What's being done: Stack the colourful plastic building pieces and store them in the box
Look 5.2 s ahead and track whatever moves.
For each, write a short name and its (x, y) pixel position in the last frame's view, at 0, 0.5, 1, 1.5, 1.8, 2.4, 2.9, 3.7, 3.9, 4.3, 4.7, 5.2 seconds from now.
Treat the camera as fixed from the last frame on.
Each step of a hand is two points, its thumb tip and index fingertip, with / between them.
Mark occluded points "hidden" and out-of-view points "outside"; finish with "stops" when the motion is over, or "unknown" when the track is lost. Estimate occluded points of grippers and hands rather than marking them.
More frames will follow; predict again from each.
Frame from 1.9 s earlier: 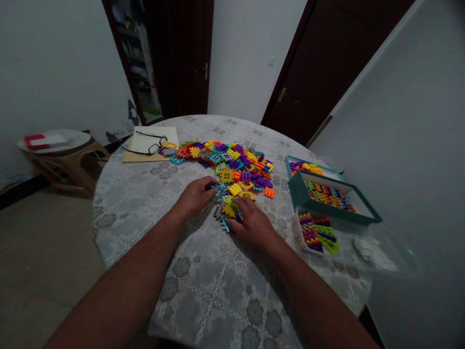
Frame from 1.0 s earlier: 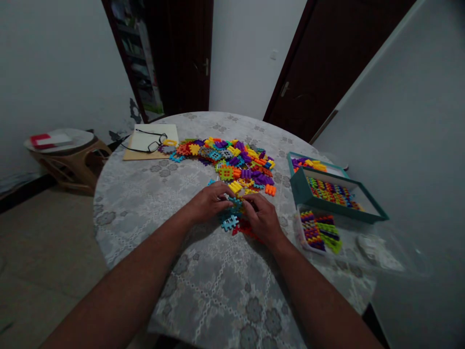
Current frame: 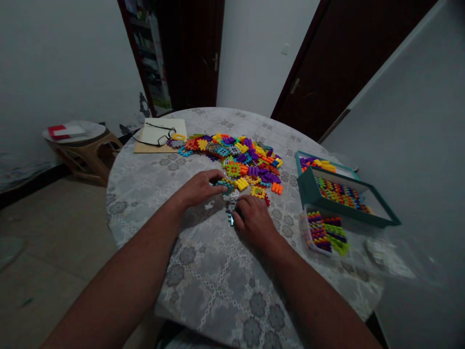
stack of green, grey and blue square pieces: (226, 186) (239, 198) (231, 197) (231, 199) (229, 199) (228, 199) (237, 193) (364, 198) (363, 199) (363, 201) hidden hidden
left hand: (228, 190)/(226, 185) (229, 205)/(232, 200) (226, 205)/(232, 192) (226, 206)/(232, 198) (223, 205)/(232, 197) (225, 204)/(231, 196) (232, 201)/(234, 188) (234, 197)/(233, 189) stops
right hand: (234, 212)/(234, 210) (254, 196)/(249, 198) (240, 201)/(233, 197) (236, 206)/(232, 196) (235, 208)/(230, 194) (232, 204)/(231, 194) (242, 200)/(243, 194) (364, 211)/(353, 202) (363, 212)/(353, 205) (367, 208)/(358, 207) (340, 198)/(327, 197) (261, 207)/(255, 202)

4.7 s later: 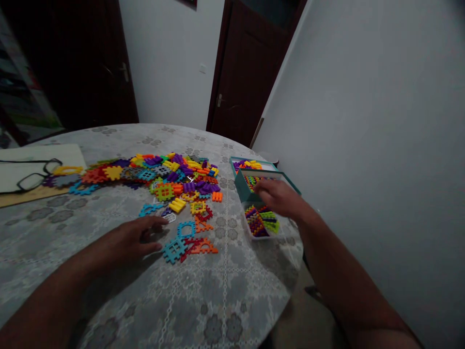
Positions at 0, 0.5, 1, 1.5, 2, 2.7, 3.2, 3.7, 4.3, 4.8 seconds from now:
light blue lattice square piece: (174, 250) (179, 248) (189, 236) (186, 234) (169, 229) (183, 231) (185, 231) (182, 228) (181, 228) (185, 232)
light blue square frame piece: (186, 229) (186, 229) (186, 229) (185, 228) (184, 228) (179, 231) (179, 231) (175, 229) (175, 230) (179, 233)
yellow square frame piece: (198, 207) (198, 207) (198, 207) (198, 207) (198, 207) (198, 207) (198, 207) (198, 207) (199, 209) (191, 218)
right hand: (261, 193)/(254, 195) (203, 225)/(196, 222) (203, 232)/(197, 227) (193, 241)/(185, 228) (192, 235)/(192, 232) (198, 234)/(182, 221) (196, 233)/(184, 224) (218, 219)/(205, 210) (205, 220)/(200, 210) (208, 213)/(203, 212)

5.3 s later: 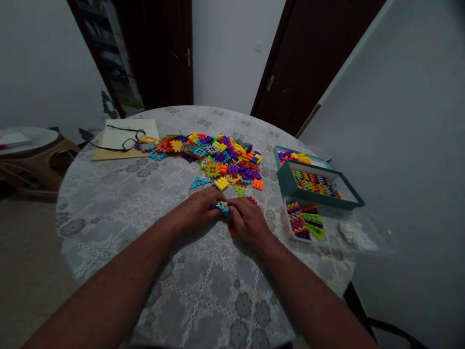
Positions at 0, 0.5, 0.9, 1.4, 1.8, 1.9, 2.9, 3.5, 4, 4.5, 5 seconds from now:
light blue lattice square piece: (223, 207) (223, 207) (226, 209) (225, 209) (225, 208) (224, 207) (300, 163) hidden hidden hidden hidden
red square piece: (251, 201) (249, 202) (238, 203) (226, 203) (228, 203) (227, 203) hidden hidden hidden hidden hidden
left hand: (220, 211)/(224, 206) (219, 211)/(224, 208) (221, 213)/(225, 210) (219, 213)/(227, 201) (221, 213)/(232, 204) (222, 213)/(232, 205) (224, 204)/(227, 194) (218, 202)/(224, 194) (217, 202)/(222, 196) (216, 203)/(221, 197) (214, 205)/(221, 199)
right hand: (232, 207)/(226, 204) (250, 206)/(250, 205) (246, 201)/(241, 203) (233, 206)/(228, 207) (229, 212)/(225, 206) (227, 213)/(225, 206) (305, 163)/(305, 166) (290, 163)/(289, 172) stops

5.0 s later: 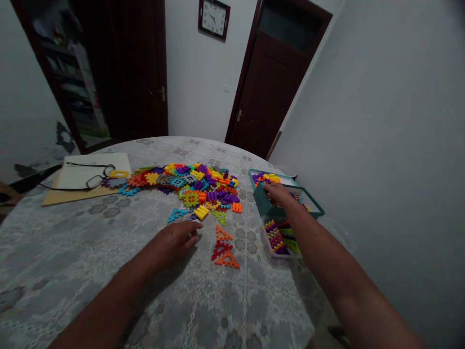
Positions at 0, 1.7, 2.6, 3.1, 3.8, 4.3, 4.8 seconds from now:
yellow ridged block: (201, 211) (201, 211) (204, 225) (213, 202) (198, 219) (190, 218) (189, 216)
purple ridged block: hidden hidden hidden hidden (188, 217) (178, 218) (176, 215)
light blue triangle piece: (178, 214) (178, 214) (192, 227) (188, 249) stops
left hand: (197, 237)/(203, 229) (169, 215)/(173, 209) (188, 235)/(197, 226) (190, 230)/(196, 222) (192, 224)/(193, 209) (187, 222)/(189, 211) (186, 216)/(184, 204)
right hand: (263, 188)/(264, 190) (270, 182)/(268, 185) (204, 231)/(201, 225) (214, 202)/(213, 197) (194, 225)/(191, 213) (193, 221)/(188, 205) (211, 212)/(212, 203)

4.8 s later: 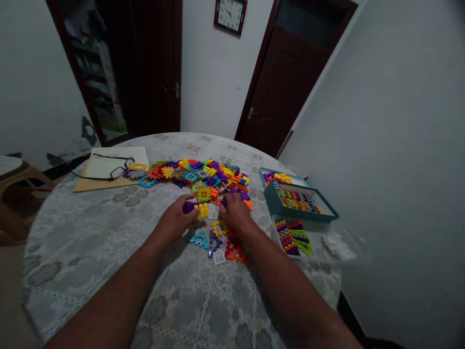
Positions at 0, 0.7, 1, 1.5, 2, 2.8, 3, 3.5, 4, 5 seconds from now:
yellow ridged block: (203, 209) (209, 216) (224, 212) hidden hidden hidden hidden hidden hidden hidden
purple ridged block: (190, 207) (200, 209) (215, 208) (280, 168) hidden hidden hidden hidden hidden hidden
orange ridged block: (214, 193) (214, 193) (214, 193) (214, 193) (214, 193) (207, 207) (205, 211) (211, 222) (212, 224) (209, 211)
lime green square piece: (203, 194) (203, 194) (203, 194) (203, 194) (203, 194) (204, 211) (208, 225) (227, 221) (221, 240) (221, 240)
left hand: (200, 209)/(197, 197) (208, 213)/(210, 200) (212, 218)/(217, 201) (199, 213)/(201, 207) (198, 213)/(200, 206) (193, 214)/(197, 199) (197, 217)/(203, 208) (206, 223)/(211, 214) (209, 227)/(209, 224) (204, 219)/(205, 217)
right hand: (222, 207)/(223, 198) (199, 204)/(201, 205) (211, 202)/(212, 201) (272, 162)/(275, 162) unknown

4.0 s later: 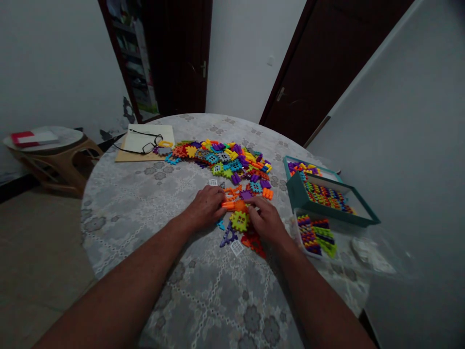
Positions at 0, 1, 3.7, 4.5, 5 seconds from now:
orange ridged block: (229, 206) (227, 193) hidden hidden hidden
left hand: (226, 208)/(226, 206) (222, 200)/(223, 198) (215, 192)/(218, 193) stops
right hand: (252, 209)/(244, 203) (261, 198)/(262, 191) (259, 187)/(259, 183) (250, 187)/(250, 186) (242, 189)/(241, 187)

